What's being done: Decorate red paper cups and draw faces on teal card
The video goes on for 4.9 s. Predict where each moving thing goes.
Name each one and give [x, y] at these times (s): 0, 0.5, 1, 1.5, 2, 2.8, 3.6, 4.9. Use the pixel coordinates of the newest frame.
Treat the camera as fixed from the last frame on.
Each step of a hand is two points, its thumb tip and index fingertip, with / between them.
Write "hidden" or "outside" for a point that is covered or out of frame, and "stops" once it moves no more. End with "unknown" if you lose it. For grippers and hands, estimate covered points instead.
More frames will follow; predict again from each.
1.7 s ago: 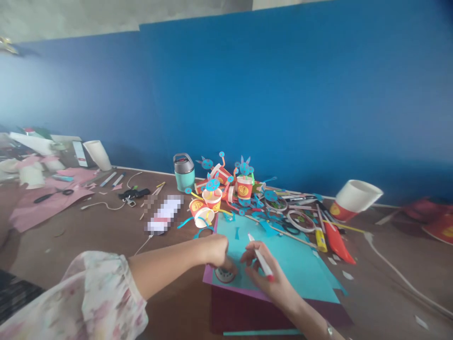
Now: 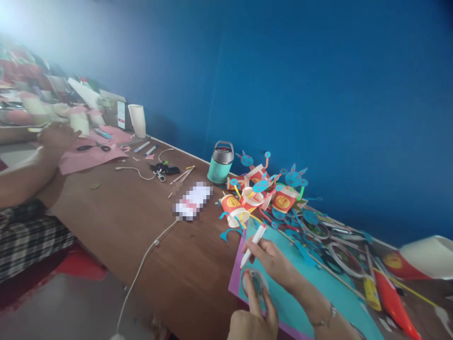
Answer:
white marker with red end: [253, 245] [243, 249] [239, 253] [242, 250] [247, 247] [256, 247] [264, 251] [307, 265]
small clear tape roll: [253, 284] [253, 284] [253, 284] [253, 285] [253, 284] [253, 284] [253, 284] [249, 237]
right hand: [245, 240]/[245, 257] [235, 248]/[240, 266] [232, 253]/[238, 269] [235, 247]/[238, 262] [240, 243]/[248, 259] [250, 243]/[251, 259] [258, 245]/[255, 259] [308, 256]/[294, 264]

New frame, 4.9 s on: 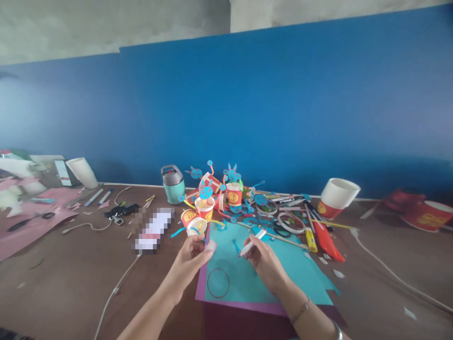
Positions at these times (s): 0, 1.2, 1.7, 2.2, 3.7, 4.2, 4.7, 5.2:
white marker with red end: [253, 243] [264, 241] [257, 259] [257, 283] [238, 294] [234, 268] [244, 268] [251, 283]
small clear tape roll: [201, 242] [239, 284] [238, 286] [237, 284] hidden [229, 281] [232, 282] [235, 283]
left hand: [211, 248]/[207, 239] [241, 312]/[243, 275] [237, 310]/[241, 275] [243, 312]/[241, 277] unknown
right hand: [251, 235]/[245, 246] [257, 235]/[259, 243] [248, 255]/[250, 264] [251, 282]/[249, 284] [233, 291]/[233, 290] [237, 276]/[230, 275] [240, 270]/[239, 279] [243, 279]/[245, 288]

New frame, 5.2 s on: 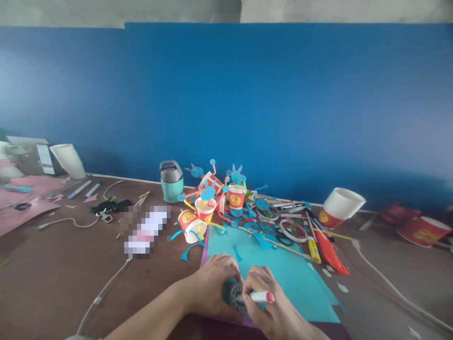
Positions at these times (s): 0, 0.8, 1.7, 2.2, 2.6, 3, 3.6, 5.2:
white marker with red end: [257, 297] [269, 278] [273, 267] [272, 267] [285, 284] [286, 315] outside [294, 290]
small clear tape roll: [236, 296] [240, 298] [255, 300] [256, 300] [257, 302] [255, 301] [251, 300] [255, 302]
left hand: [244, 330]/[241, 289] [243, 330]/[243, 287] [263, 338]/[253, 290] [261, 336]/[253, 290] [260, 336]/[258, 289] [265, 333]/[257, 292] [254, 324]/[257, 293] [252, 330]/[255, 290]
right hand: [247, 292]/[250, 302] [259, 271]/[266, 286] [270, 257]/[271, 270] [269, 257]/[269, 267] [276, 273]/[280, 290] [275, 304]/[275, 312] [262, 318]/[265, 328] [284, 277]/[288, 297]

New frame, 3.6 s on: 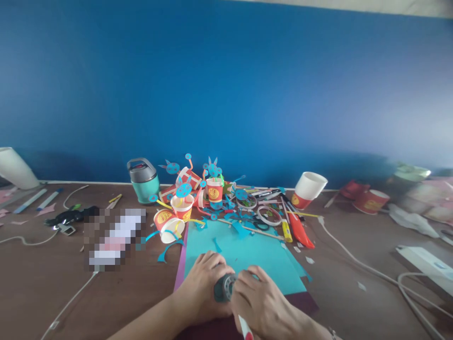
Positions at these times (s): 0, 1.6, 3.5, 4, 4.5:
white marker with red end: [243, 325] [264, 272] hidden hidden [222, 252]
right hand: [237, 303]/[240, 312] [255, 262]/[259, 279] unknown

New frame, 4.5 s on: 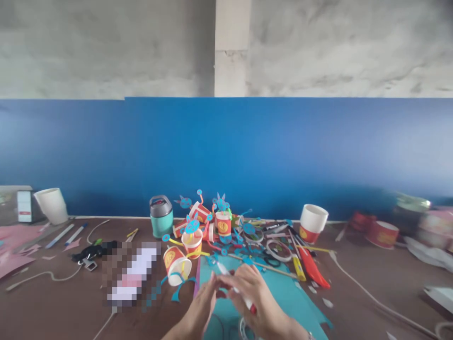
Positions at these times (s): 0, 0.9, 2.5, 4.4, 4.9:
white marker with red end: [235, 286] [260, 271] [233, 299] hidden [220, 292]
small clear tape roll: [248, 330] [241, 320] [237, 311] stops
right hand: [232, 292]/[220, 275] [256, 263]/[253, 268] [263, 253]/[256, 252] unknown

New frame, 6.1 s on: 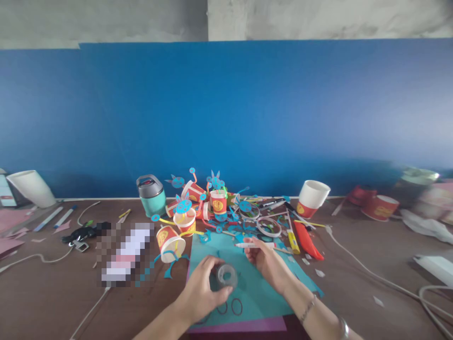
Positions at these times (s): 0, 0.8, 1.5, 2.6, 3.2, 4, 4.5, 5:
white marker with red end: [255, 245] [248, 245] [250, 246] [254, 269] [246, 278] [251, 269] [249, 266] [247, 267]
small clear tape roll: [226, 277] [242, 297] stops
left hand: [226, 288]/[226, 268] [249, 329]/[241, 277] [244, 321]/[242, 284] [221, 317]/[228, 274] outside/[239, 327] [241, 319]/[241, 279] [237, 317]/[242, 291] [236, 314]/[243, 283]
right hand: [250, 239]/[244, 240] [246, 240]/[238, 240] [248, 238]/[241, 242] [246, 295]/[237, 274] [259, 308]/[233, 278] [256, 308]/[237, 264] [241, 306]/[237, 271] [239, 303]/[235, 277]

